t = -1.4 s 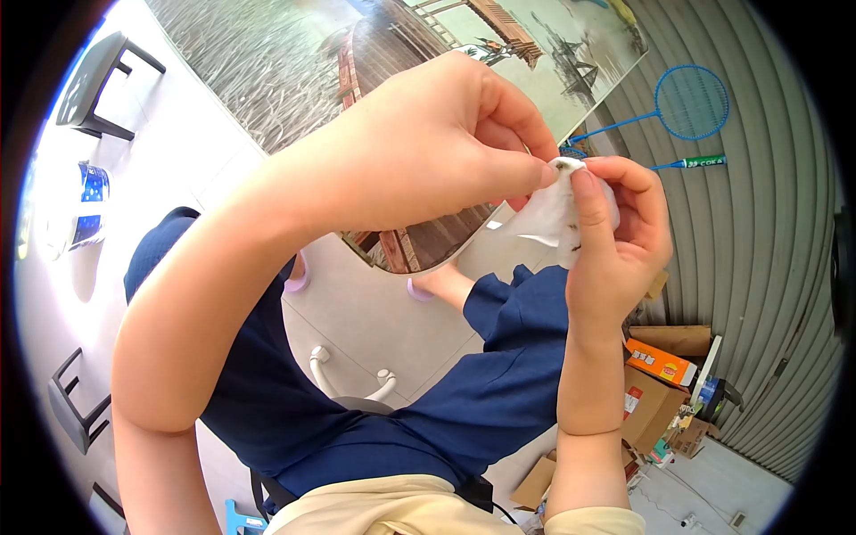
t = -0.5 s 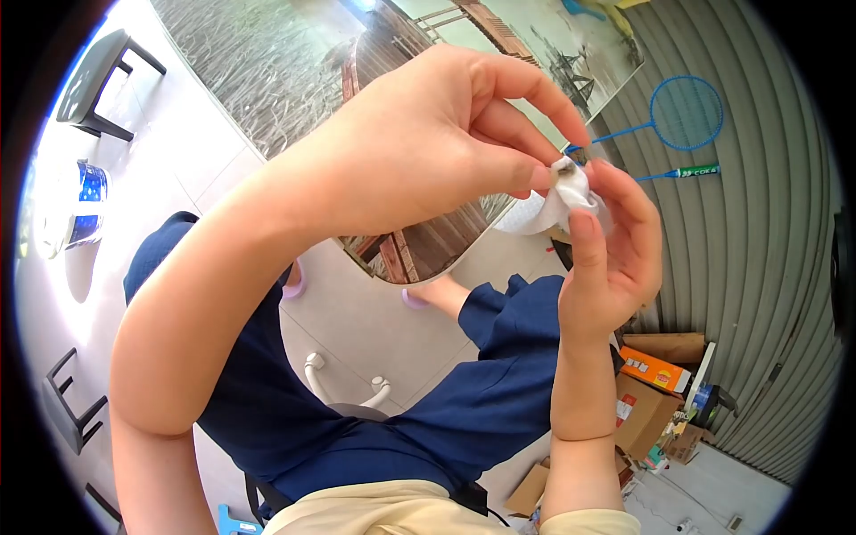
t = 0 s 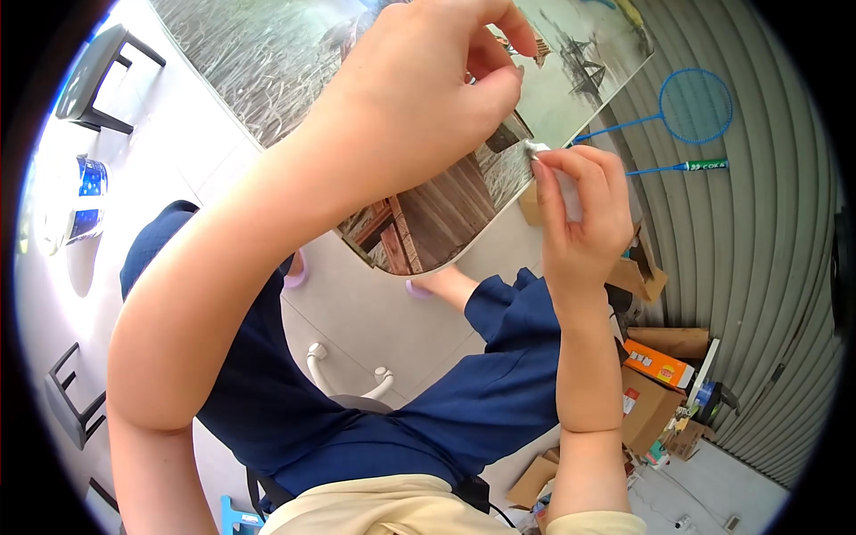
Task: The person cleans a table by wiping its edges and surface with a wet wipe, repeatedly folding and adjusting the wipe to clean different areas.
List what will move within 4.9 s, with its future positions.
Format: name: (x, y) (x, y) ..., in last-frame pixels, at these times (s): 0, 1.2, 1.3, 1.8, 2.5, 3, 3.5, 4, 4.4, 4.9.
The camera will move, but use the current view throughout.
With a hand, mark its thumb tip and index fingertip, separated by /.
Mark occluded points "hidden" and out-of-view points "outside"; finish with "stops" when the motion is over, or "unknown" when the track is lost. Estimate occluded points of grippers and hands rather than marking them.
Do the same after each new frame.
white wet wipe: (555, 174) (520, 194) (492, 219) (517, 194) (531, 179) (496, 205) (471, 231) (477, 247) (480, 232) (467, 193)
left hand: (525, 73)/(531, 62) (519, 59)/(517, 48) (519, 61)/(515, 49) (519, 61)/(515, 49) (518, 56)/(511, 42) (502, 34)/(503, 32) (500, 19)/(498, 26) (491, 28)/(485, 29) (486, 41)/(487, 29) (494, 46)/(489, 33)
right hand: (542, 165)/(554, 157) (508, 240)/(516, 207) (499, 247)/(499, 222) (505, 237)/(513, 208) (510, 226)/(520, 191) (495, 227)/(497, 202) (458, 270)/(455, 235) (460, 266)/(452, 265) (465, 258)/(460, 234) (433, 264)/(410, 241)

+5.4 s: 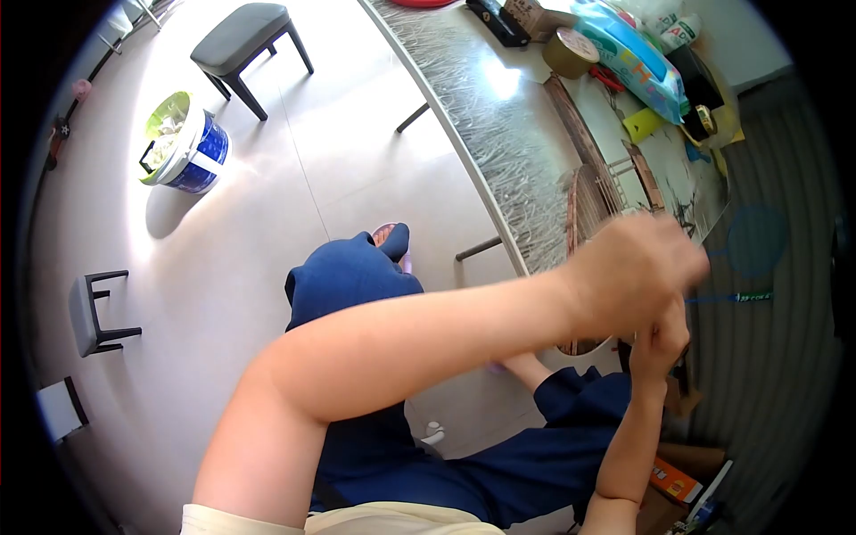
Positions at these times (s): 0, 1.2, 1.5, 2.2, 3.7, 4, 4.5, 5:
white wet wipe: hidden (499, 136) (481, 127) (471, 121) (488, 147) (459, 103) (453, 96) (482, 141)
left hand: (674, 284)/(679, 272) (591, 386)/(587, 382) (593, 385)/(590, 382) (599, 384)/(597, 380) (607, 383)/(609, 379) (608, 382)/(610, 378) (625, 383)/(627, 380) (617, 383)/(620, 379)
right hand: (646, 296)/(644, 273) (508, 172)/(491, 143) (498, 168)/(473, 140) (488, 150)/(469, 133) (497, 175)/(485, 158) (476, 127)/(460, 117) (470, 120)/(455, 109) (494, 161)/(478, 150)

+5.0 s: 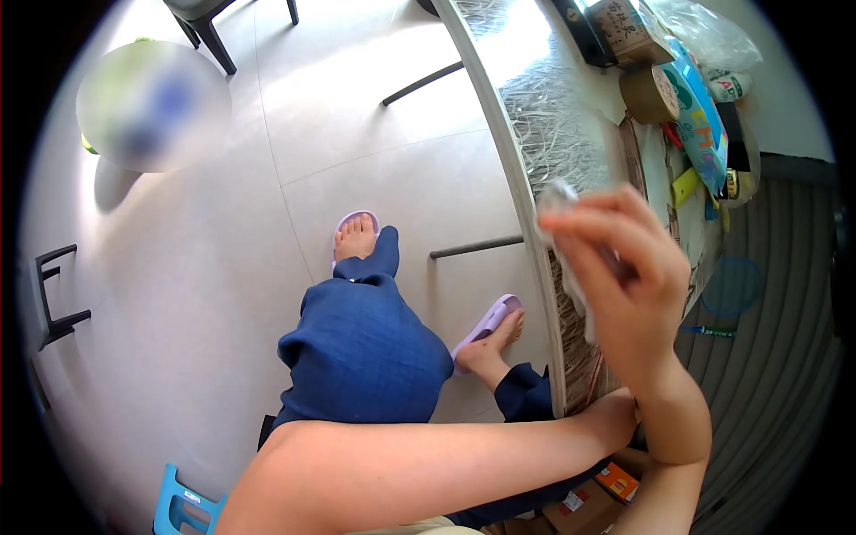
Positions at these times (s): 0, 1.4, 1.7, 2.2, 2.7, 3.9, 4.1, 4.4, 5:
white wet wipe: (558, 205) (562, 238) (558, 215) (522, 163) (593, 170) (563, 232) (571, 291) (542, 187) (560, 157)
right hand: (565, 235)/(552, 219) (554, 193)/(541, 179) (553, 176)/(533, 157) (513, 104)/(503, 92) (620, 133)/(597, 110) (553, 207)/(555, 203) (562, 275)/(565, 265) (528, 157)/(525, 151) (577, 210)/(574, 175)

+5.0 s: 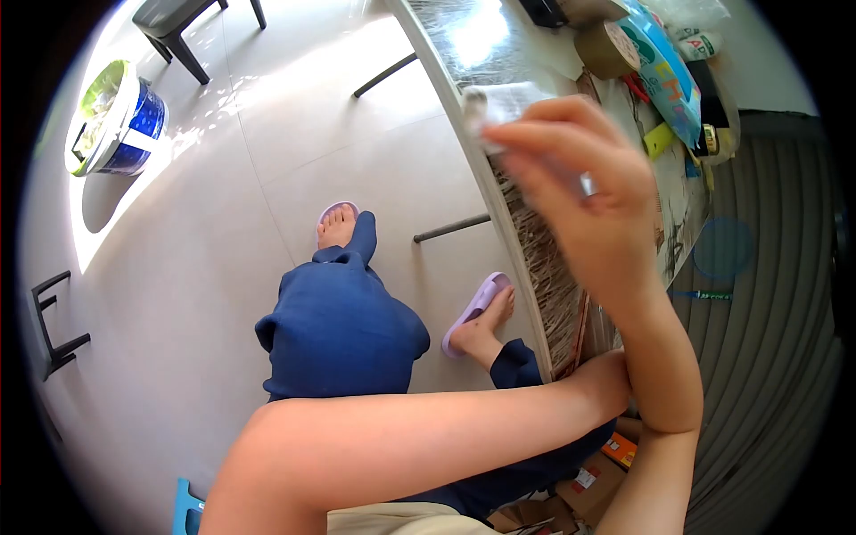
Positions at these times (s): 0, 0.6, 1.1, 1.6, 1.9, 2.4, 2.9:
white wet wipe: (506, 110) (564, 264) (666, 275) (683, 347) (701, 339) (684, 364) (679, 412)
left hand: (599, 403)/(596, 395) (579, 399)/(575, 391) (586, 400)/(580, 393) (715, 328)/(711, 291) (691, 348)/(689, 322) (675, 340)/(690, 311) (688, 391)/(685, 393)
right hand: (532, 160)/(521, 124) (552, 325)/(538, 303) (670, 270)/(671, 251) (715, 338)/(714, 318) (722, 344)/(724, 330) (689, 379)/(698, 368) (711, 412)/(707, 392)

